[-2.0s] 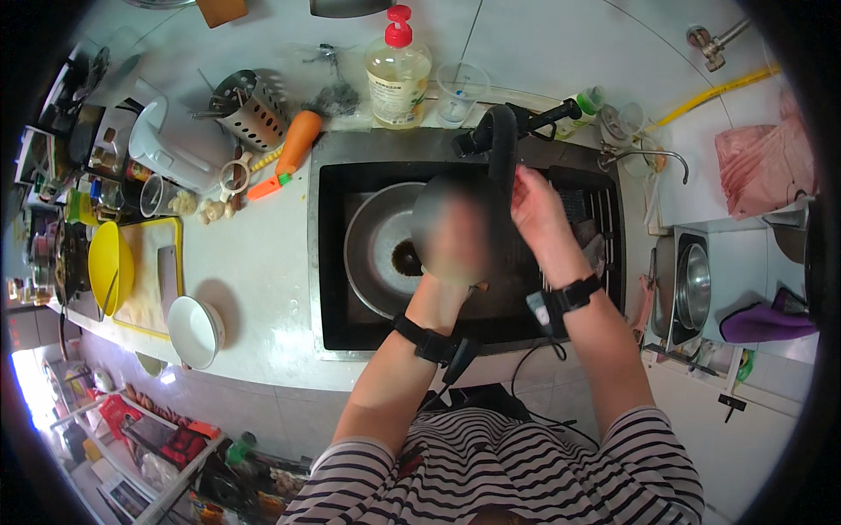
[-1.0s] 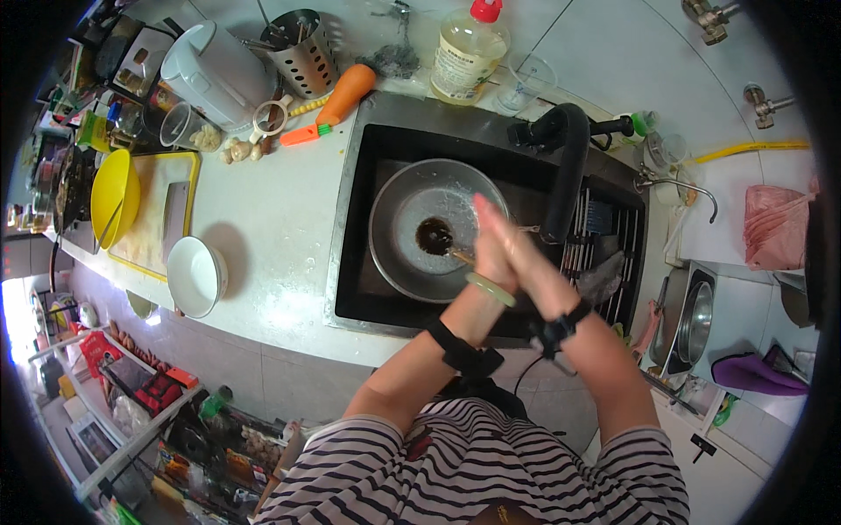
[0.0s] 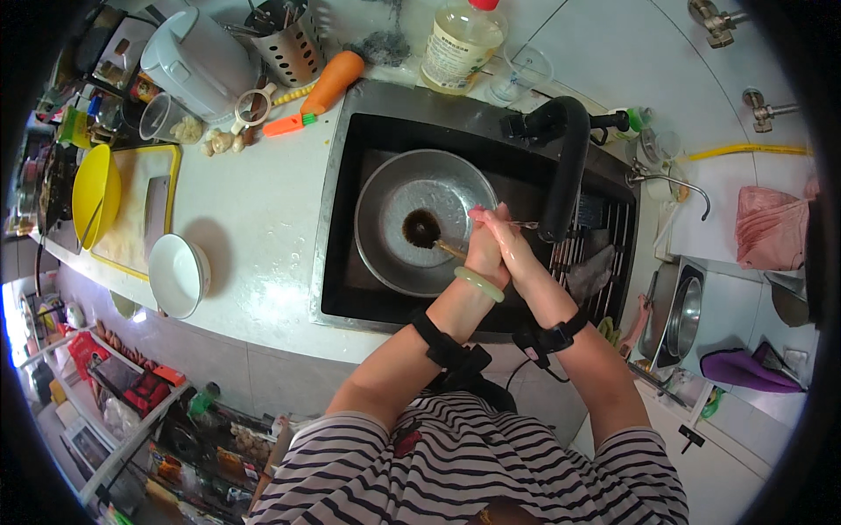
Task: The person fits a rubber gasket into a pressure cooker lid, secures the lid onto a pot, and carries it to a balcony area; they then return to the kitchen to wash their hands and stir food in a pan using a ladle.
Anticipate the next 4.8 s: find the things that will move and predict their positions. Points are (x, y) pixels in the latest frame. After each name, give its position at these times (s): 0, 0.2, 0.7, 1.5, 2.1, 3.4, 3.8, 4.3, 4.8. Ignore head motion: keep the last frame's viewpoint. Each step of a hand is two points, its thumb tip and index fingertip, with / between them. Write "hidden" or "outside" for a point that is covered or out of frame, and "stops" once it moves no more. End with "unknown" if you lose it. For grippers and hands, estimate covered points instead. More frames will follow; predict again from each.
left hand: (495, 205)/(500, 214) (496, 209)/(499, 213) (458, 189)/(483, 200) (485, 198)/(508, 192) (458, 191)/(454, 191) (497, 223)/(501, 213) (495, 239)/(511, 238) (493, 271)/(500, 271) (560, 315)/(555, 331)
right hand: (484, 215)/(473, 218) (486, 227)/(473, 223) (498, 209)/(475, 203) (494, 192)/(484, 181) (466, 235)/(465, 211) (605, 137)/(587, 139) (507, 229)/(490, 231) (488, 290)/(473, 281) (551, 378)/(548, 353)

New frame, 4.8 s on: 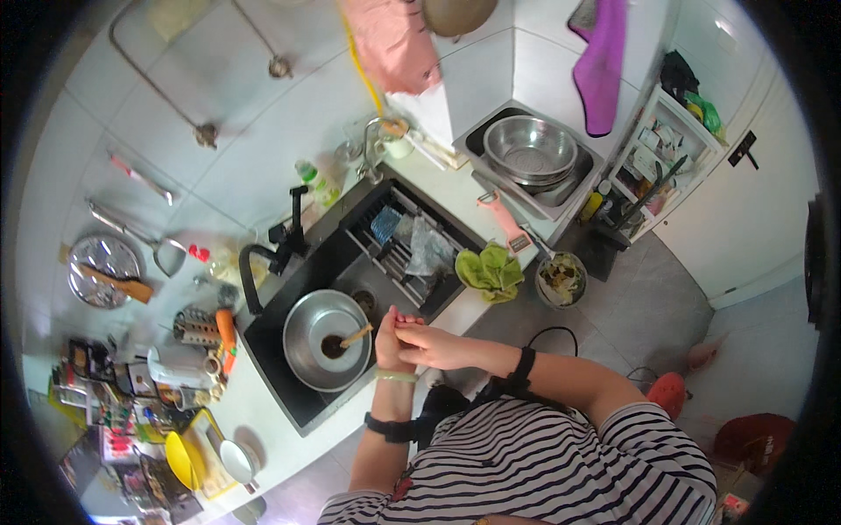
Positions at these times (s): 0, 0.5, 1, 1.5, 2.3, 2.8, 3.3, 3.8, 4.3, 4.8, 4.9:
purple hand towel: (601, 68) (601, 68) (616, 28) (688, 23) (671, 66) (632, 80) (652, 68) (673, 73) (670, 66) (633, 116) (588, 93)
left hand: (391, 308)/(400, 319) (353, 310)/(346, 303) (541, 178)/(548, 163) (622, 120)/(617, 106) (632, 144)/(618, 123) (592, 146)/(580, 129) (626, 123)/(622, 114) (689, 121)/(678, 113) (680, 114)/(673, 100) (602, 335)/(592, 313) (565, 385)/(551, 366)
right hand: (400, 351)/(389, 338) (565, 168)/(552, 150) (617, 120)/(616, 114) (697, 107)/(692, 77) (680, 141)/(674, 112) (717, 159)/(694, 122) (677, 127)/(663, 102) (679, 112)/(653, 104) (663, 122)/(646, 124) (659, 132)/(651, 121) (646, 162)/(642, 153)

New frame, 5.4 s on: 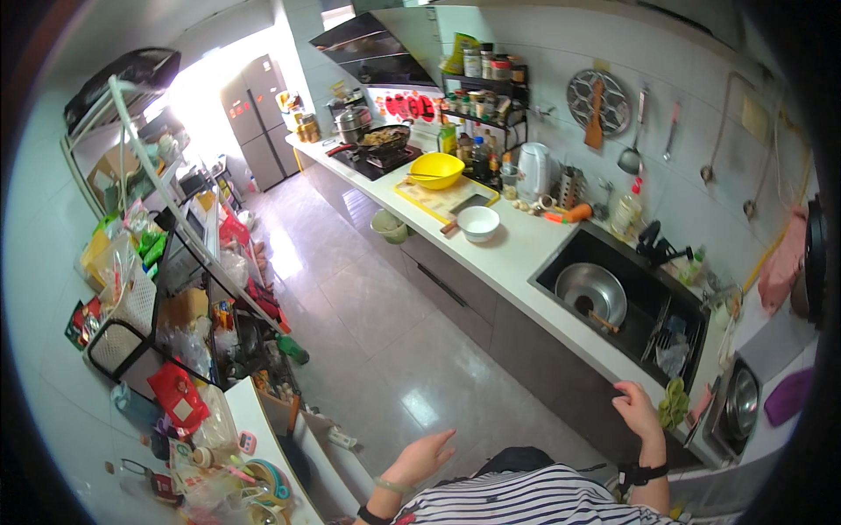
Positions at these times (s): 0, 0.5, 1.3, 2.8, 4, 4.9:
steel ladle: hidden hidden (362, 131) (380, 118) (367, 121) (367, 110)
left hand: (455, 451)/(454, 432) (400, 415)/(395, 404) (302, 321)/(299, 316) (313, 195)/(319, 194) (320, 184)/(325, 184) (326, 182)/(331, 182)
right hand: (616, 402)/(618, 388) (508, 326)/(504, 320) (404, 251)/(405, 251) (407, 141)/(412, 137) (397, 138)/(393, 142) (394, 125)/(392, 129)

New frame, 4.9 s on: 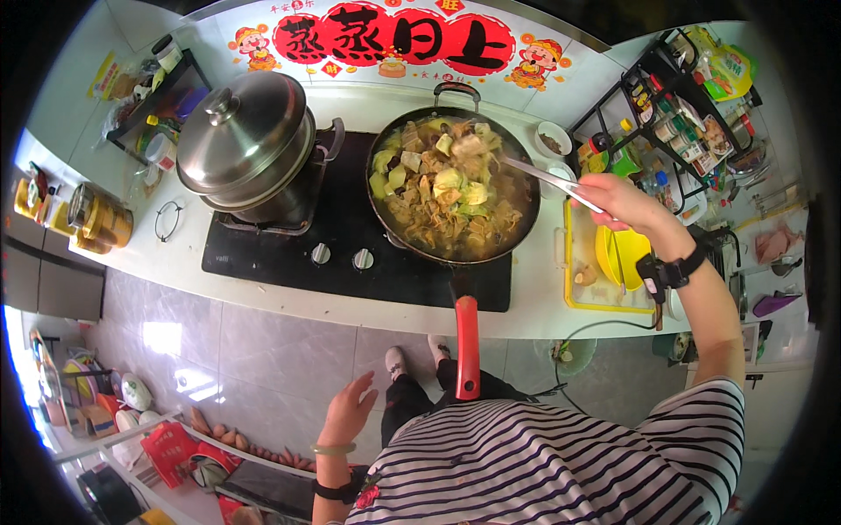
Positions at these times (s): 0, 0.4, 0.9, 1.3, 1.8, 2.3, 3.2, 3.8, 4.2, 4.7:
steel ladle: (528, 169) (542, 170) (522, 215) (505, 237) (493, 222) (540, 240) (517, 265) (513, 130) (516, 142) (511, 151)
left hand: (375, 394)/(372, 374) (375, 392)/(372, 373) (373, 394)/(371, 376) (363, 400)/(360, 382) (366, 393)/(364, 375) (367, 397)/(365, 379) (369, 394)/(368, 376) (369, 403)/(366, 385) (383, 407)/(378, 391) (398, 408)/(389, 392)
right hand: (578, 191)/(578, 209) (604, 207)/(608, 204) (585, 266)/(579, 249) (584, 285)/(578, 268) (583, 285)/(576, 265) (621, 305)/(615, 283) (554, 301)/(548, 284) (565, 170)/(557, 154) (554, 144)/(549, 151) (555, 154)/(545, 164)

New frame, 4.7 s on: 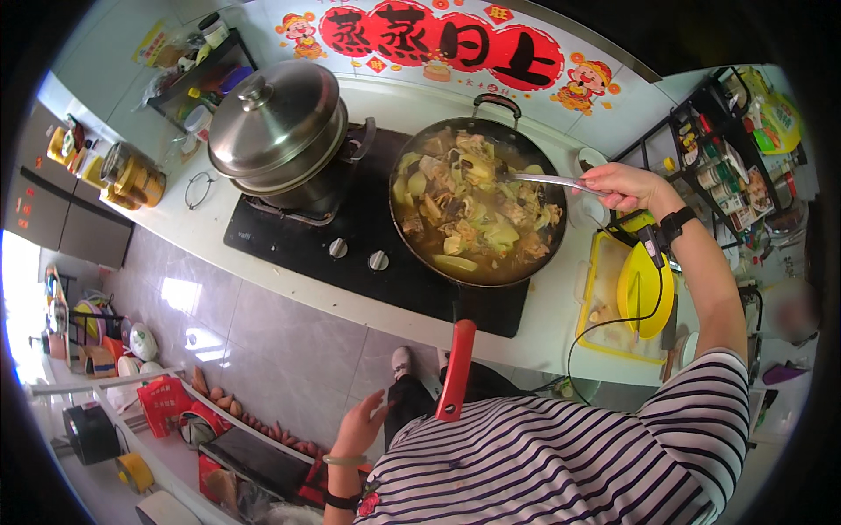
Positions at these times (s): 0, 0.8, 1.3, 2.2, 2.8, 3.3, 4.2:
steel ladle: (539, 179) (537, 148) (494, 164) (575, 266) (525, 282) (500, 265) (485, 224)
left hand: (386, 411)/(382, 393) (367, 400)/(366, 383) (355, 408)/(354, 393) (354, 398)/(355, 381) (349, 404)/(351, 386) (349, 401)/(350, 383) (332, 406)/(334, 390)
right hand: (590, 186)/(578, 194) (606, 201)/(601, 186) (558, 186)/(555, 180) (645, 343)/(640, 322) (586, 341)/(581, 325) (563, 357)/(561, 339) (531, 304)/(532, 291)

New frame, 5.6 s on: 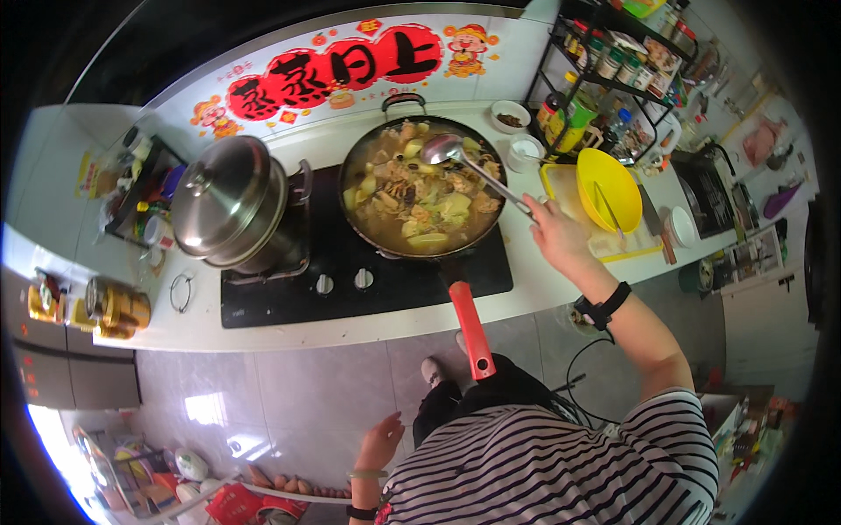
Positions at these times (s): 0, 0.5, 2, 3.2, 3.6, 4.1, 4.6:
steel ladle: (478, 171) (495, 189) hidden hidden hidden hidden hidden
left hand: (401, 427)/(398, 414) (414, 431)/(411, 416) (576, 366)/(581, 352) (653, 308)/(647, 306) (673, 305)/(670, 305) (715, 271)/(712, 269) (735, 303)/(730, 301)
right hand: (535, 229)/(529, 201) (588, 337)/(586, 321) (694, 398)/(692, 393) (744, 336)/(742, 333) (754, 337)/(751, 336) (756, 338)/(754, 339) (782, 293)/(786, 292)

